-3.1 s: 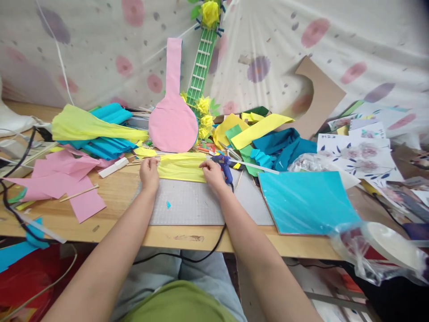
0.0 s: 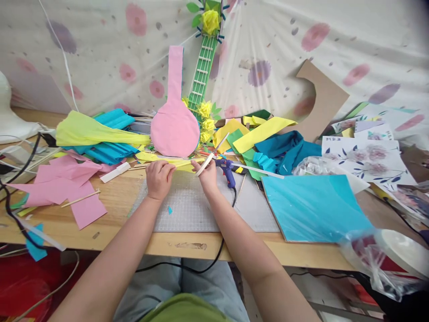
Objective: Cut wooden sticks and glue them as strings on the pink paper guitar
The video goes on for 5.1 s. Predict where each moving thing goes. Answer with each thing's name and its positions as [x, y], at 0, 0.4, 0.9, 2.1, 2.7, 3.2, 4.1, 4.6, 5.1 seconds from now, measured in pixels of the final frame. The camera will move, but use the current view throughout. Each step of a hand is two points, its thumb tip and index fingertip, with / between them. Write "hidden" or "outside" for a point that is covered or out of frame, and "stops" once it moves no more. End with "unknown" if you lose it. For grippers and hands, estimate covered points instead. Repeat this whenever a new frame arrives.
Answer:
yellow crepe paper sheet: [172, 162] [175, 165] [160, 163] [156, 164] [157, 163] [158, 162] [156, 161] [153, 159] [168, 160]
white-handled scissors: [206, 162] [213, 163] [198, 166] [188, 178] [188, 176] [188, 177] [188, 177] [202, 181] [203, 181]
left hand: [177, 168]/[175, 168] [198, 182]/[199, 181] [165, 161]/[166, 160] [164, 164]/[166, 157] [165, 164]/[167, 156] [168, 165]/[169, 157] [165, 162]/[166, 156] [166, 160]/[164, 158] [177, 166]/[174, 163]
right hand: [192, 160]/[202, 159] [200, 162]/[208, 163] [191, 166]/[196, 165] [183, 184]/[192, 184] [182, 183]/[191, 182] [181, 183]/[191, 181] [182, 183]/[191, 182] [199, 189]/[207, 194] [198, 189]/[208, 191]

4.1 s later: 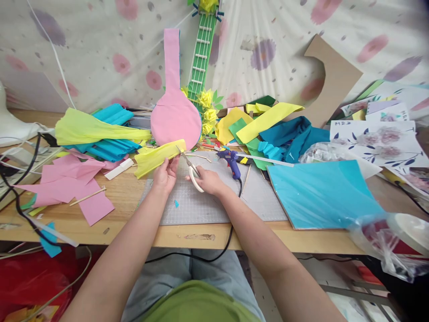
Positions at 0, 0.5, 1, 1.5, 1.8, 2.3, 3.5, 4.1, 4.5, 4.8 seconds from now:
yellow crepe paper sheet: [159, 157] [155, 154] [171, 155] [175, 155] [176, 156] [176, 157] [176, 158] [178, 158] stops
white-handled scissors: [192, 171] [207, 174] stops
yellow paper-wrapped stick: hidden hidden hidden [169, 158] [170, 157] [170, 158] [172, 160] [175, 160] [179, 162] [179, 162]
left hand: [168, 157]/[168, 150] [169, 155]/[166, 153] [180, 160]/[177, 157] [183, 162]/[180, 159] [184, 163]/[180, 159] [183, 163]/[180, 160] [183, 164]/[180, 161] [186, 165]/[183, 161] [192, 167]/[187, 163] [192, 167]/[186, 162]
right hand: [186, 177]/[195, 176] [204, 182]/[212, 187] [203, 182]/[213, 184] [210, 184]/[219, 186] stops

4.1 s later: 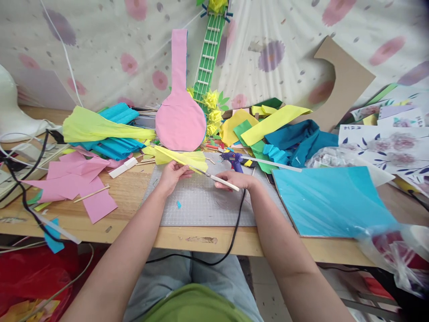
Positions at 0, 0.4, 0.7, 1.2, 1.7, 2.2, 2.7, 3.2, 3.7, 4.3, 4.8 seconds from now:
yellow paper-wrapped stick: [178, 160] [183, 163] [183, 162] [183, 162] [183, 163] [184, 163] [187, 164] stops
left hand: [190, 166]/[187, 161] [195, 168]/[191, 163] [195, 167]/[189, 163] [195, 168]/[188, 163] [195, 168]/[187, 162] [198, 170]/[190, 160] [200, 171]/[192, 161] [200, 170]/[191, 160] [200, 169]/[191, 160] [201, 172]/[191, 161] [190, 164]/[187, 166]

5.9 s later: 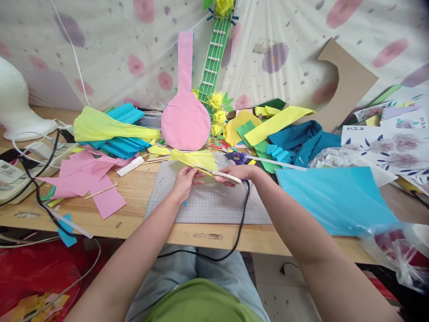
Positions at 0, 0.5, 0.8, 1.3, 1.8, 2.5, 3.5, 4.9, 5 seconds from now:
yellow crepe paper sheet: [195, 159] [194, 159] [194, 160] [193, 158] [192, 159] [191, 157] [188, 150] [190, 157] [190, 157]
white-handled scissors: [217, 174] [217, 173] [218, 173] [210, 170] [209, 169] [204, 167] [206, 157] [196, 168] [196, 168]
yellow paper-wrapped stick: [194, 165] [195, 167] [195, 167] [199, 169] [200, 170] [201, 171] [179, 164] [162, 181] [163, 181]
left hand: [198, 168]/[198, 169] [198, 168]/[197, 170] [199, 168]/[198, 169] [200, 168]/[198, 170] [199, 168]/[198, 169] [201, 169]/[200, 170] [180, 159]/[180, 160] [171, 176]/[166, 176] [171, 176]/[166, 176]
right hand: [214, 182]/[225, 183] [215, 182]/[225, 182] [216, 181]/[226, 180] [208, 179]/[218, 180] [208, 178]/[219, 177] [202, 175]/[210, 177] [198, 158]/[207, 168] [191, 173]/[203, 177] [190, 173]/[202, 177]

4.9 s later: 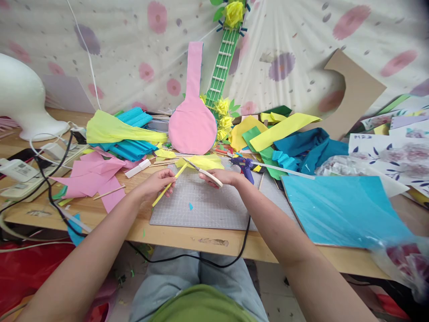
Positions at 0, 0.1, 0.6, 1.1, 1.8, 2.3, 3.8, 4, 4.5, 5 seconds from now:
white-handled scissors: [204, 173] [203, 173] [203, 172] [207, 165] [218, 185] [222, 186] stops
blue hot glue gun: [244, 166] [244, 166] [244, 166] [244, 166] [244, 166] [248, 171] [242, 176] [240, 177] stops
yellow paper-wrapped stick: [170, 184] [170, 184] [168, 184] [170, 177] [191, 162] [186, 165] [194, 174] stops
left hand: [178, 180]/[173, 180] [178, 179]/[173, 180] [178, 180]/[173, 179] [174, 175]/[172, 174] [191, 162]/[189, 162] [185, 163]/[182, 164] [196, 170]/[195, 169] [194, 166]/[196, 170] [204, 174]/[202, 174] [205, 174]/[202, 175]
right hand: [198, 177]/[209, 182] [197, 177]/[208, 181] [197, 177]/[208, 181] [200, 169]/[208, 176] [224, 186]/[221, 182] [247, 172]/[255, 179] [231, 175]/[232, 184] [229, 177]/[231, 185] stops

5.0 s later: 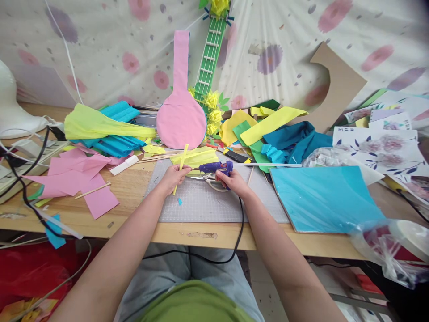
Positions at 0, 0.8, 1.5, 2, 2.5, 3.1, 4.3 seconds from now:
blue hot glue gun: [218, 168] [223, 166] [219, 169] [221, 167] [235, 160] [231, 162] [216, 170]
yellow paper-wrapped stick: [180, 169] [175, 167] [182, 169] [179, 168] [141, 148] [189, 165] [184, 167]
left hand: [194, 169]/[191, 170] [188, 167]/[186, 168] [193, 170]/[191, 171] [188, 169]/[187, 169] [155, 160]/[151, 162] [193, 160]/[195, 160] [189, 160]/[184, 166]
right hand: [216, 171]/[218, 180] [222, 169]/[221, 180] [217, 171]/[219, 180] [219, 170]/[220, 179] [231, 160]/[229, 170] [229, 164]/[225, 170] [212, 177]/[211, 175]

